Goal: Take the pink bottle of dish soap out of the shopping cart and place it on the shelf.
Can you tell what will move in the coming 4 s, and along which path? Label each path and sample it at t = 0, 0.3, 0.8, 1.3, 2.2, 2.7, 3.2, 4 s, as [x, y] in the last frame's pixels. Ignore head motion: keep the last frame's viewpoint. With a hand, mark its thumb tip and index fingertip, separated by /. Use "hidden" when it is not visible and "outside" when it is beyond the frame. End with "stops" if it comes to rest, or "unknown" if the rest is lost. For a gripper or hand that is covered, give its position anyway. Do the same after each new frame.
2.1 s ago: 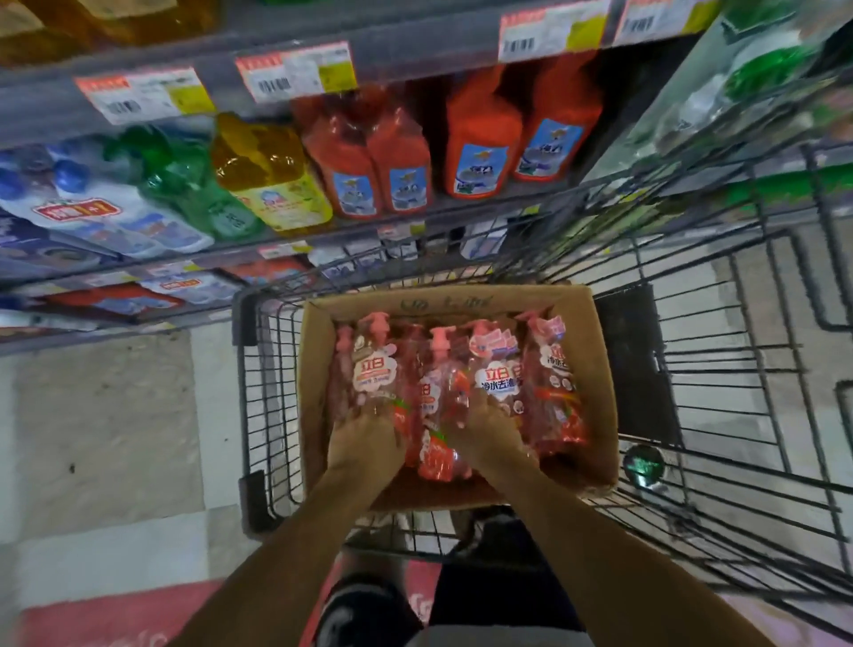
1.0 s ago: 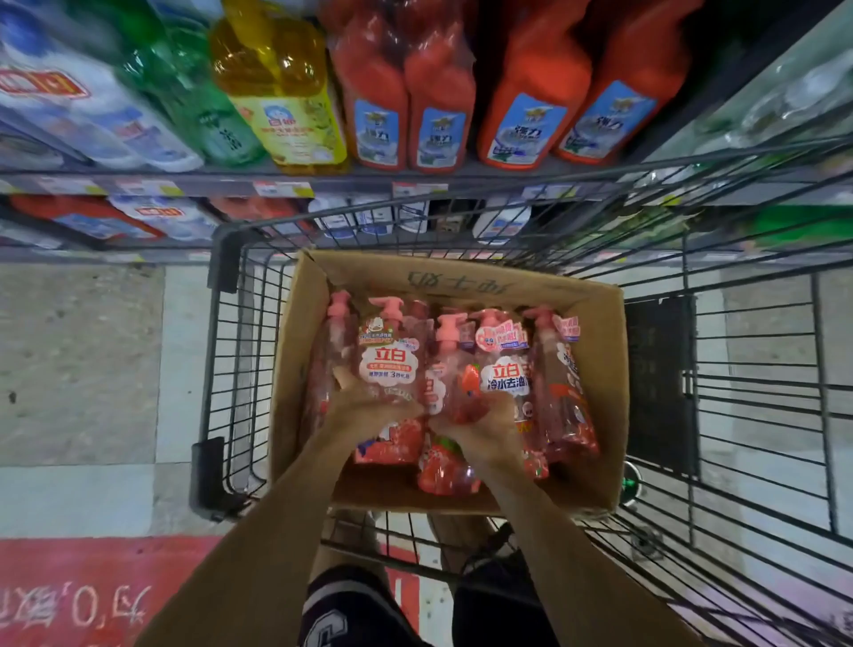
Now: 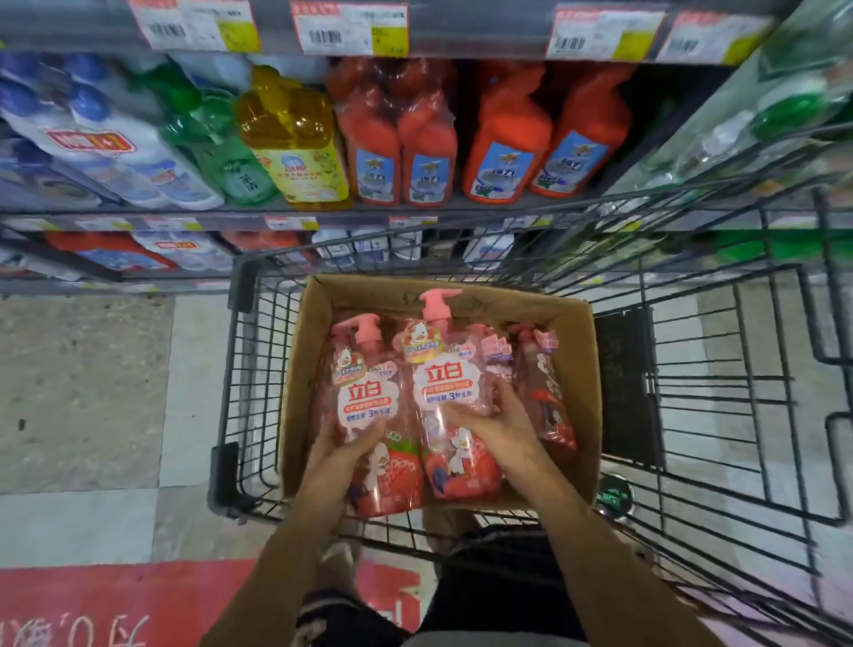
pink dish soap bottle with duck and strawberry label: [373, 424] [265, 445] outside hidden hidden hidden hidden hidden
pink dish soap bottle with duck and strawberry label: [450, 403] [344, 431] outside hidden hidden hidden hidden hidden
left hand: [389, 426]/[371, 409] [285, 459]/[261, 431] outside unknown
right hand: [438, 410]/[466, 376] [338, 445]/[377, 380] outside unknown

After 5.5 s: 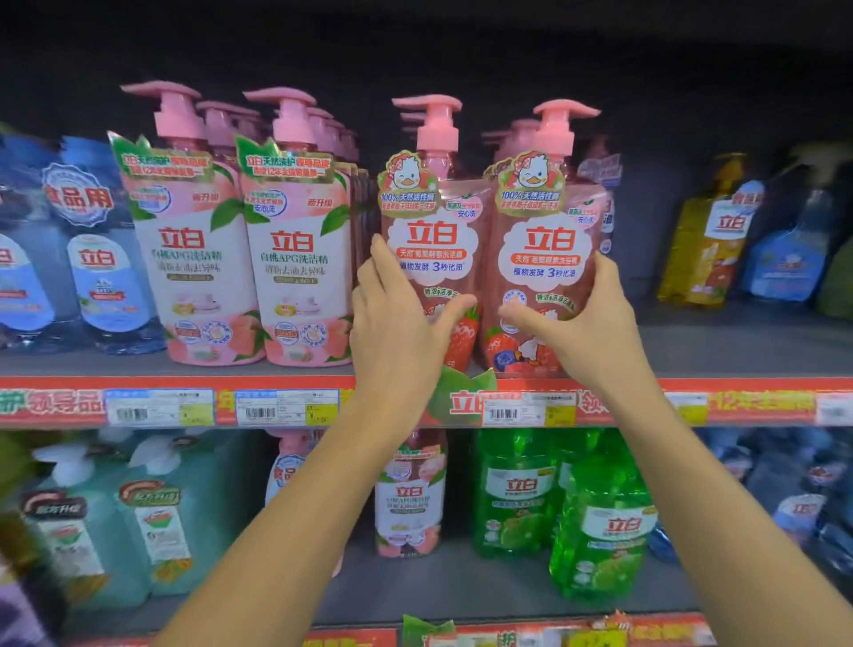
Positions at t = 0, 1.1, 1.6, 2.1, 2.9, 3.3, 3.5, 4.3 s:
left hand: [473, 286]/[373, 227] [436, 400]/[382, 340] [478, 480]/[432, 403] outside unknown
right hand: [499, 306]/[567, 252] [497, 322]/[580, 282] [551, 495]/[579, 410] outside unknown

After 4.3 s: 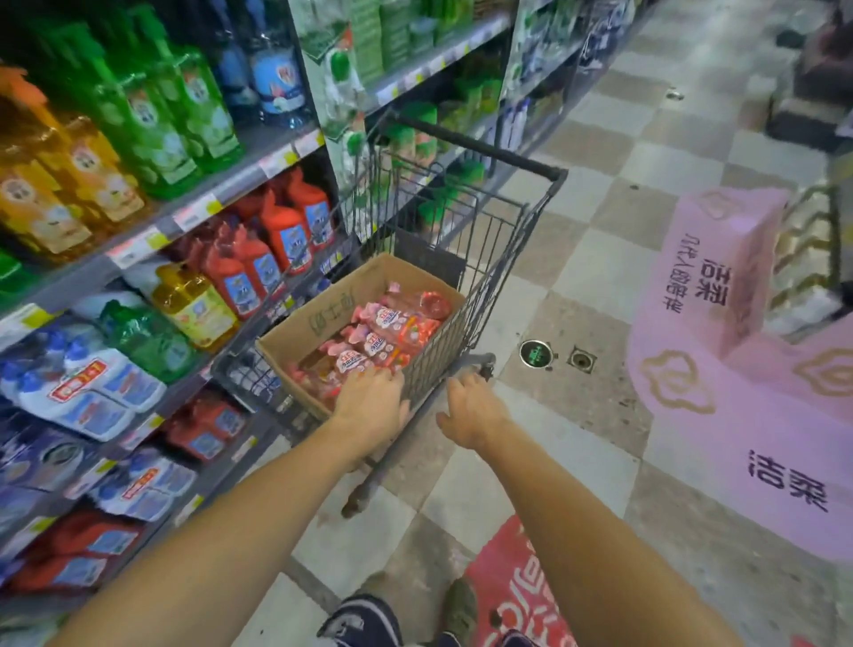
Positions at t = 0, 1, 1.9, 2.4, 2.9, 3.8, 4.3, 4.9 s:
tapered pink dish soap pump bottle: [393, 321] [393, 321] [395, 326] [389, 332] [381, 337] [322, 322] [193, 428] hidden
tapered pink dish soap pump bottle: [420, 302] [420, 302] [409, 305] [404, 304] [399, 297] [352, 289] [239, 341] outside
left hand: [407, 397]/[394, 376] [386, 290]/[376, 291] [406, 314]/[392, 331] [399, 314]/[365, 340] [391, 329]/[371, 343] [338, 318]/[307, 319] [241, 411]/[152, 424] unknown
right hand: [439, 408]/[451, 385] [399, 295]/[414, 290] [413, 313]/[428, 305] [387, 302]/[407, 317] [401, 305]/[404, 298] [373, 297]/[358, 287] [291, 355]/[257, 330] outside

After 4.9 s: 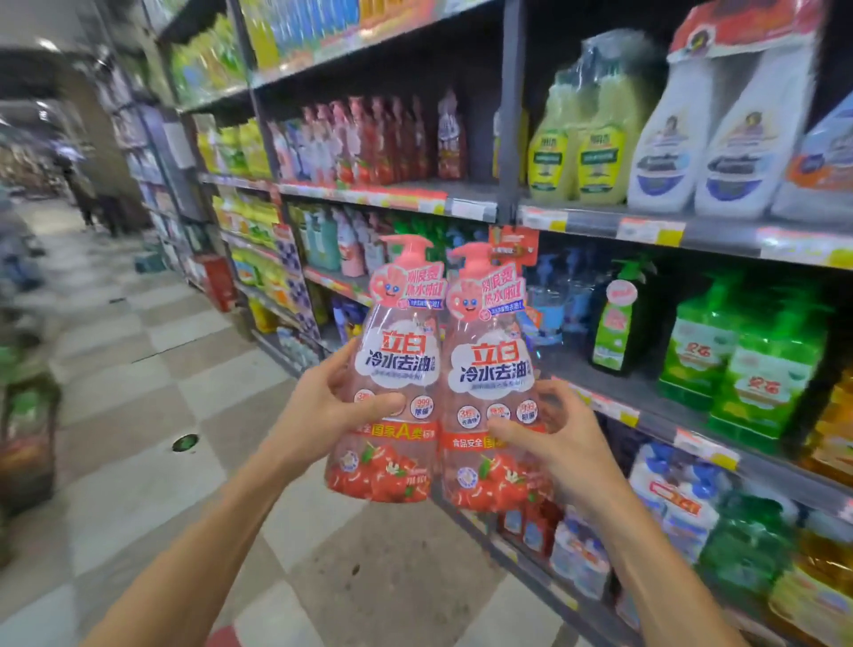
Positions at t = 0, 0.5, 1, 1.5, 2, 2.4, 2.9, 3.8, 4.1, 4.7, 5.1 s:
tapered pink dish soap pump bottle: [392, 376] [319, 240] [295, 190] [346, 142] [389, 127] [397, 137] [392, 139] [391, 140] [393, 140] [414, 138] [426, 136]
tapered pink dish soap pump bottle: [490, 384] [382, 241] [336, 190] [381, 145] [414, 121] [419, 132] stops
left hand: [401, 405]/[392, 348] [324, 257]/[314, 227] [297, 200]/[294, 172] [343, 153]/[348, 135] [382, 137]/[386, 120] [391, 147]/[396, 132] [384, 144]/[392, 131] [392, 162]/[386, 142] [397, 170]/[388, 144] [418, 166]/[408, 145] [429, 163]/[418, 142]
right hand: [488, 428]/[513, 396] [379, 266]/[404, 250] [330, 203]/[355, 199] [369, 159]/[397, 152] [405, 137]/[424, 128] [408, 145]/[434, 138] [407, 150]/[426, 145] [397, 162]/[429, 138] [397, 163]/[432, 136] [402, 167]/[433, 137] [403, 169]/[434, 139]

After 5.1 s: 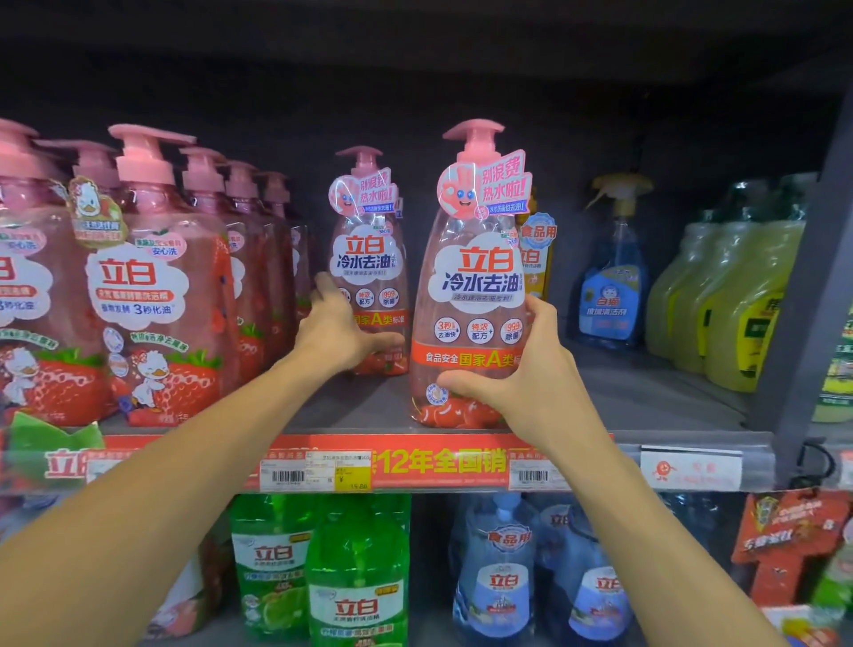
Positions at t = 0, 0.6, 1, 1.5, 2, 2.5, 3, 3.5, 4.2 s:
tapered pink dish soap pump bottle: [471, 287] [470, 288] [471, 286] [461, 277] [452, 274] [448, 273] [430, 273] [430, 273] hidden
left hand: [402, 333]/[337, 280] [398, 324]/[333, 270] [391, 339]/[334, 286] [394, 398]/[369, 411] [394, 398]/[369, 411] [395, 403]/[366, 411] [387, 444]/[375, 406] outside unknown
right hand: [436, 380]/[509, 295] [440, 384]/[510, 309] [439, 384]/[508, 313] [436, 361]/[501, 310] [437, 343]/[490, 294] [448, 344]/[501, 289] [445, 391]/[499, 381] outside unknown

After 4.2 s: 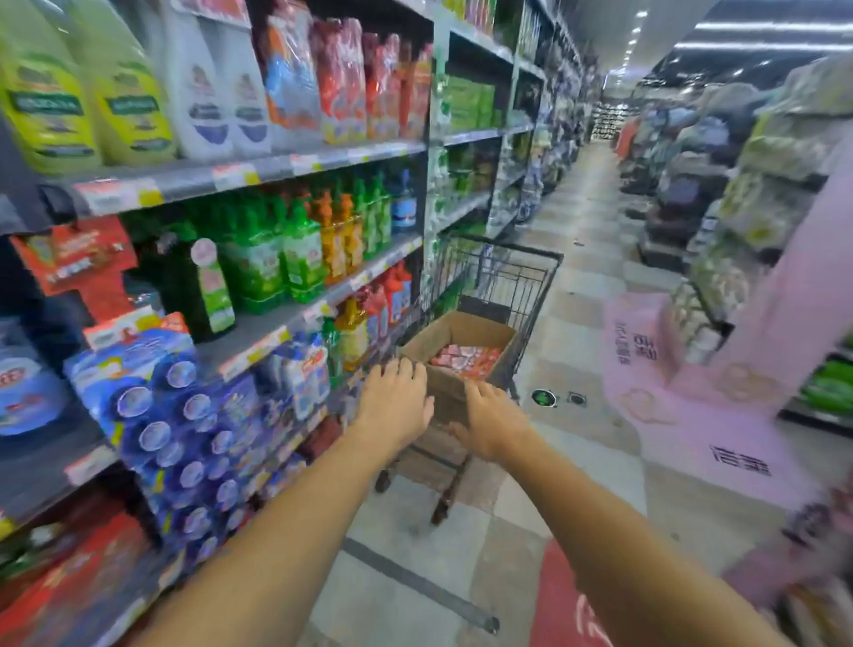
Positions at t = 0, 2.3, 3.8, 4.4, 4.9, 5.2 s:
tapered pink dish soap pump bottle: hidden [469, 368] [436, 306] [443, 291] [306, 308] outside
tapered pink dish soap pump bottle: hidden [475, 354] [445, 298] [431, 271] [313, 273] [77, 268]
left hand: [431, 393]/[415, 359] [473, 362]/[445, 373] [449, 308]/[426, 307] [456, 281]/[417, 287] [328, 294]/[247, 293] [76, 285]/outside
right hand: [449, 420]/[466, 382] [469, 355]/[468, 349] [455, 304]/[440, 298] [444, 283]/[415, 255] [327, 289]/[290, 249] [93, 293]/[42, 236]

